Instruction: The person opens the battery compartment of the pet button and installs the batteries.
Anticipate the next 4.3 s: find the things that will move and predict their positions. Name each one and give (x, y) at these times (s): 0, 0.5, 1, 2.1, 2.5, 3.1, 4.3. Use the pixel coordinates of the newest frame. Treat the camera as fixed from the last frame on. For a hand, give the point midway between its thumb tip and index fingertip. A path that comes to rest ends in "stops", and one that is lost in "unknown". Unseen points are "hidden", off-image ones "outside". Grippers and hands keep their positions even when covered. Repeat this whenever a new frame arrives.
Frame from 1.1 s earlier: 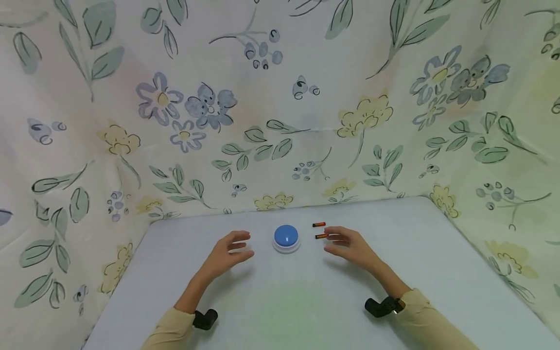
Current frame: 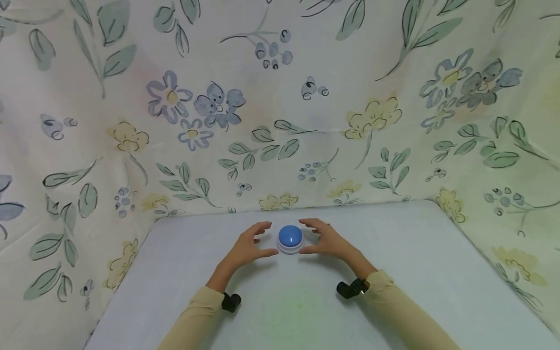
left hand: (274, 238) (281, 237) (285, 240) (287, 239) (289, 238) (287, 243) (291, 239)

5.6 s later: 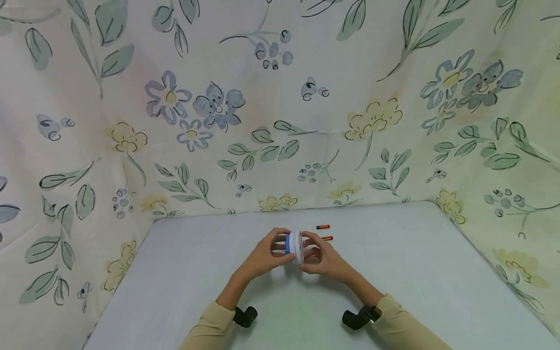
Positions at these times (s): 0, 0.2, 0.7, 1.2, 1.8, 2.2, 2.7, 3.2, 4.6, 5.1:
left hand: (292, 245) (292, 248) (291, 251) (292, 257) (294, 257) (297, 257) stops

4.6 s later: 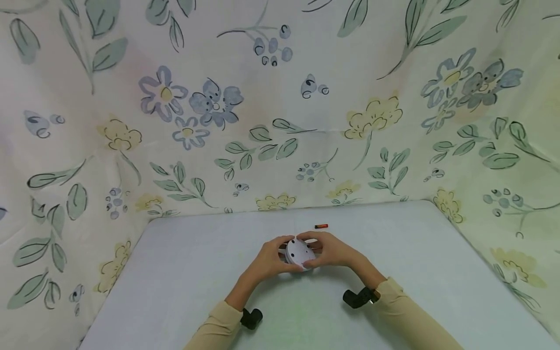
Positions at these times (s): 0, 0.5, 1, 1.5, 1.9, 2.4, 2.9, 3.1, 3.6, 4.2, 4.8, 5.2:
white battery cover: (301, 258) (302, 257) (301, 256) (302, 254) (304, 253) (308, 252) (313, 247) (319, 248) (333, 254) (338, 261) (338, 267) (338, 267)
right hand: (300, 254) (298, 254) (298, 255) (298, 257) (301, 256) (305, 255) (312, 249) (319, 250) (333, 256) (338, 264) (341, 255) (344, 241)

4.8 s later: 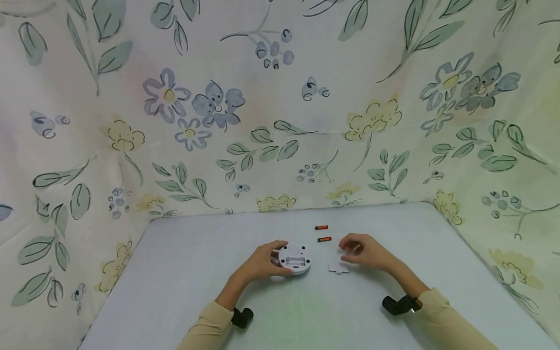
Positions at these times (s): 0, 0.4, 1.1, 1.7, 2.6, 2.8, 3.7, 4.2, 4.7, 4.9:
orange and black battery: (321, 227) (321, 227) (321, 227) (321, 227) (323, 227) (324, 227) (326, 235) (324, 244) (318, 249) (315, 251)
right hand: (341, 256) (344, 242) (336, 230) (323, 227) (327, 230) (328, 230) (330, 239) (329, 247) (323, 252) (320, 254)

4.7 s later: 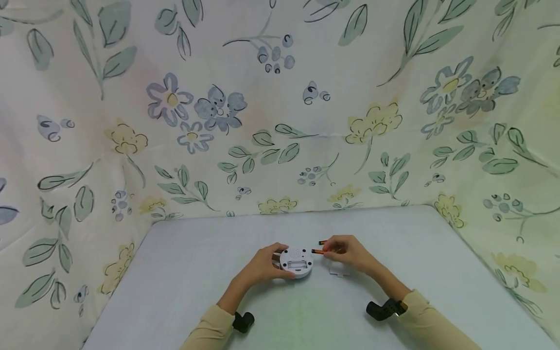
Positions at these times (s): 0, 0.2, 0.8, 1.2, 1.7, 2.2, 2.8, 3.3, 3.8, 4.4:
orange and black battery: (319, 252) (316, 253) (307, 260) (297, 263) stops
right hand: (324, 255) (321, 256) (311, 260) (301, 265) (304, 257) (300, 255) (299, 256) (310, 249) (326, 246) (332, 243)

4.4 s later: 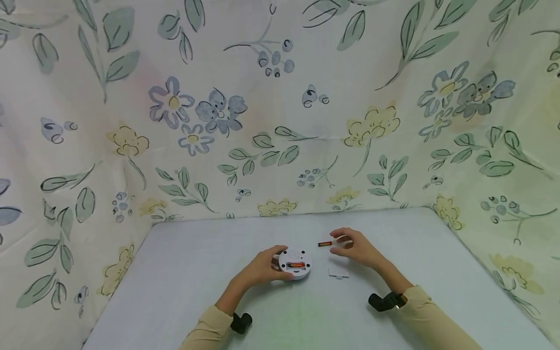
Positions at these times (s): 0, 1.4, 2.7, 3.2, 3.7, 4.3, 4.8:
orange and black battery: (325, 244) (327, 242) (324, 246) (318, 248) (315, 249) (306, 251) (299, 255)
right hand: (331, 245) (329, 247) (326, 247) (320, 247) (314, 245) (303, 248) (296, 254)

